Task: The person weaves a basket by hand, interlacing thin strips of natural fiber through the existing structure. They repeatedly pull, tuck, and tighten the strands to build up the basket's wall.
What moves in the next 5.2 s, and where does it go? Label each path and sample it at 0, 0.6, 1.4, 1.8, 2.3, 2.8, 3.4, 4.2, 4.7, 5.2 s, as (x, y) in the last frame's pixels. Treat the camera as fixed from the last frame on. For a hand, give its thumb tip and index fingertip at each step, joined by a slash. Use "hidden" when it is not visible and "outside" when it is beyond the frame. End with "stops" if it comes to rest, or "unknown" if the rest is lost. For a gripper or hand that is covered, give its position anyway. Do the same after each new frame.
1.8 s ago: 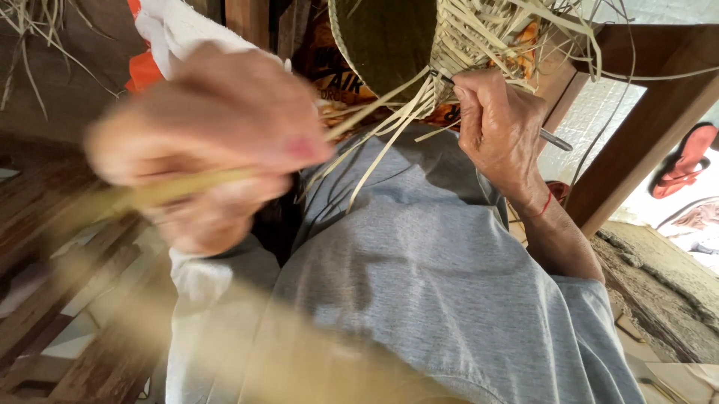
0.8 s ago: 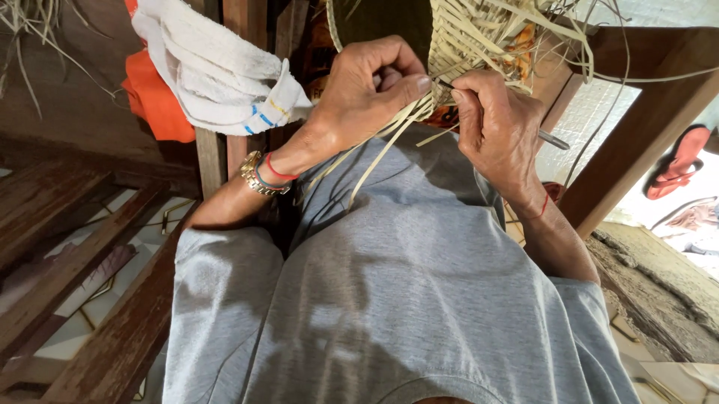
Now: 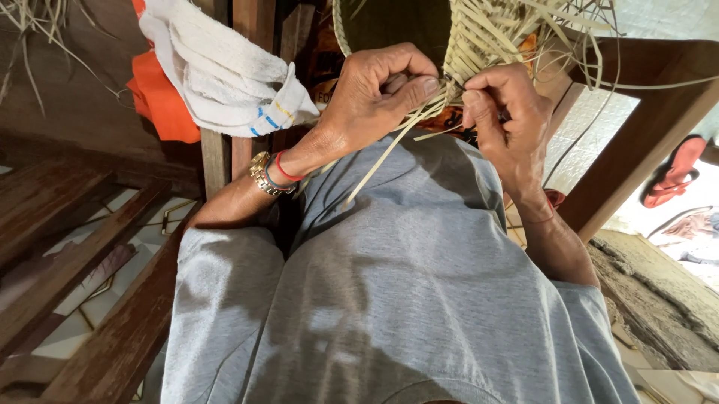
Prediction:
woven fiber basket: (455, 37) (457, 34) (456, 31) (454, 32) (444, 34) (438, 47) (442, 53) (442, 46) stops
thin metal weaving tool: hidden hidden hidden hidden (546, 148) (545, 168) (545, 177) (582, 206) (630, 232) (658, 252)
left hand: (437, 79)/(431, 92) (442, 80)/(437, 90) (441, 86)/(439, 87) (447, 90)/(436, 91) (450, 87)/(432, 64) (435, 102)/(418, 111) (433, 117)/(399, 114) (438, 89)/(418, 115) stops
right hand: (472, 86)/(470, 91) (474, 86)/(473, 89) (473, 88)/(473, 92) (470, 92)/(471, 98) (459, 99)/(453, 102) (465, 114)/(447, 109) (483, 129)/(449, 116) (510, 128)/(492, 108) (588, 139)/(568, 114) (660, 145)/(646, 132)

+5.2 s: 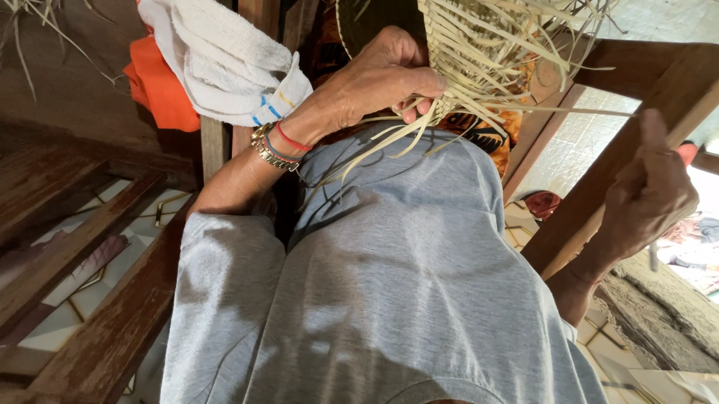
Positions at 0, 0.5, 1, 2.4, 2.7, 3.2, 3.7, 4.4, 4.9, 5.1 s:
thin metal weaving tool: (653, 254) (586, 180) (558, 160) (580, 186) (576, 188) (565, 191) (572, 190) (550, 170) (545, 171) (551, 168)
left hand: (441, 88)/(426, 109) (447, 90)/(427, 113) (449, 93)/(431, 116) (454, 73)/(424, 88) (452, 77)/(416, 94) (450, 88)/(423, 102) (450, 88)/(426, 102) (448, 84)/(440, 101) (450, 91)/(426, 113) (454, 90)/(422, 105)
right hand: (657, 148)/(644, 135) (520, 131)/(508, 128) (470, 111)/(481, 115) (503, 114)/(471, 92) (499, 115)/(468, 95) (498, 128)/(462, 97) (503, 129)/(467, 97) (484, 112)/(464, 100) (479, 119)/(463, 122) (478, 108)/(470, 120)

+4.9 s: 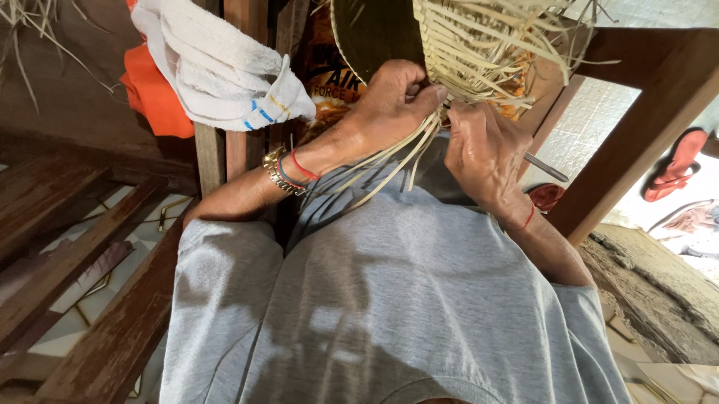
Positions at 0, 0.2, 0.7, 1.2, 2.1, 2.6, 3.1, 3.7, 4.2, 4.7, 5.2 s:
woven fiber basket: (438, 43) (442, 42) (461, 35) (465, 31) (465, 36) (460, 37) (455, 34) (453, 35) (452, 38) (457, 41) (446, 44)
thin metal weaving tool: (544, 166) (549, 162) (556, 160) (563, 159) (564, 160) (559, 159) (560, 155) (562, 151) (560, 149) (562, 158) (548, 167)
left hand: (445, 87)/(420, 111) (448, 86)/(416, 103) (448, 104)/(463, 104) (454, 103)/(452, 108) (449, 97)/(455, 97) (447, 97)/(448, 103) (456, 105)/(474, 78) (455, 109)/(462, 90) (458, 110)/(450, 112) (452, 109)/(448, 82) (432, 105)/(398, 103)
right hand: (475, 115)/(459, 118) (474, 104)/(466, 117) (486, 100)/(482, 105) (492, 98)/(489, 99) (483, 103)/(487, 101) (479, 104)/(485, 102) (476, 106)/(478, 113) (473, 108)/(477, 112) (471, 110)/(477, 113) (476, 110)/(476, 107) (483, 117)/(453, 101)

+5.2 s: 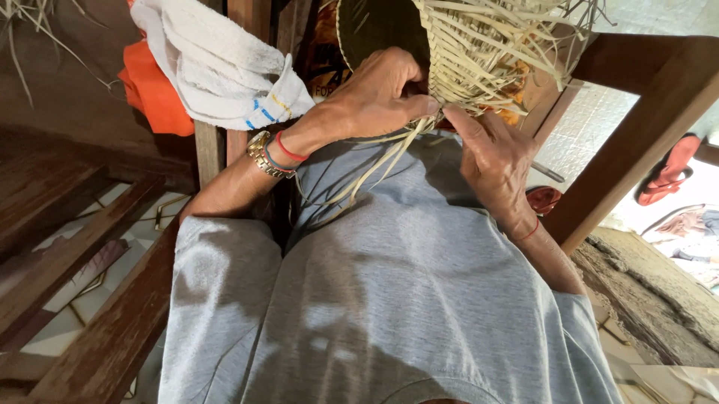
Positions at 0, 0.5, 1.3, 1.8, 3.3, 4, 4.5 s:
woven fiber basket: (447, 47) (444, 40) (448, 42) (445, 43) (439, 46) (443, 50) (442, 34)
thin metal weaving tool: (546, 171) (557, 192) (561, 184) (549, 175) (539, 160) (546, 167) (530, 146)
left hand: (432, 107)/(399, 105) (438, 103)/(435, 109) (445, 84)/(404, 99) (444, 83)/(403, 97) (447, 94)/(442, 109) (435, 95)/(421, 105) (437, 87)/(417, 92)
right hand: (482, 120)/(453, 104) (482, 136)/(481, 141) (499, 122)/(465, 107) (495, 122)/(460, 104) (471, 107)/(457, 103) (478, 109)/(452, 101) (466, 97)/(452, 106)

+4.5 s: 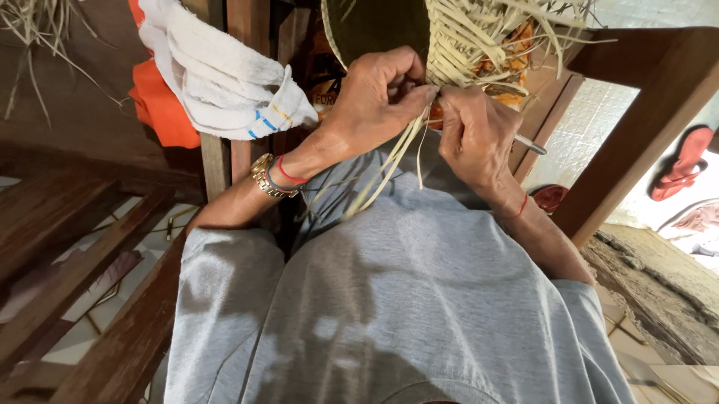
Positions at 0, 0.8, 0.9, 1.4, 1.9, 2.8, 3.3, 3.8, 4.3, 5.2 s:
woven fiber basket: (435, 37) (441, 20) (438, 18) (429, 24) (441, 26) (439, 25) (446, 28) (440, 31) stops
thin metal weaving tool: (528, 143) (526, 149) (525, 149) (524, 148) (519, 148) (482, 120) (461, 104) hidden hidden hidden
left hand: (432, 89)/(413, 95) (419, 104)/(421, 117) (407, 129)/(409, 135) (154, 214)/(126, 186) unknown
right hand: (463, 97)/(449, 107) (453, 88)/(454, 92) (451, 88)/(453, 91) (451, 89)/(451, 92) (446, 91)/(448, 95) (446, 91)/(448, 95) (470, 80)/(464, 85) (453, 86)/(452, 91) (451, 91)/(451, 91) (442, 100)/(452, 92)

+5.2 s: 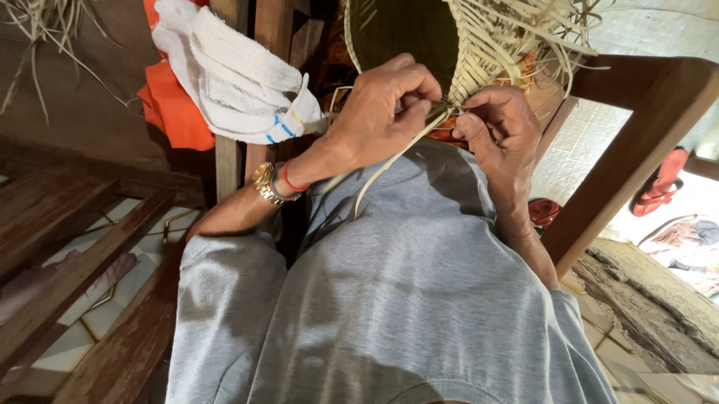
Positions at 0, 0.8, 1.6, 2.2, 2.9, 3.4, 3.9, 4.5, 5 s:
woven fiber basket: (461, 47) (474, 48) (472, 50) (461, 50) (449, 56) (449, 54) (447, 54) (453, 54) (458, 45)
thin metal weaving tool: hidden hidden hidden (540, 170) (541, 185) (569, 219) (559, 196) (546, 168) (549, 181)
left hand: (421, 102)/(429, 110) (442, 94)/(445, 104) (442, 99)/(445, 107) (454, 89)/(424, 103) (435, 112)/(401, 113) (448, 113)/(439, 125) (443, 104)/(419, 124) (451, 111)/(419, 128) (445, 86)/(424, 106)
right hand: (461, 112)/(469, 104) (484, 111)/(483, 107) (481, 113)/(480, 111) (472, 119)/(470, 108) (489, 136)/(458, 113) (501, 136)/(491, 118) (648, 158)/(622, 162) (466, 121)/(478, 112) (490, 121)/(496, 128)

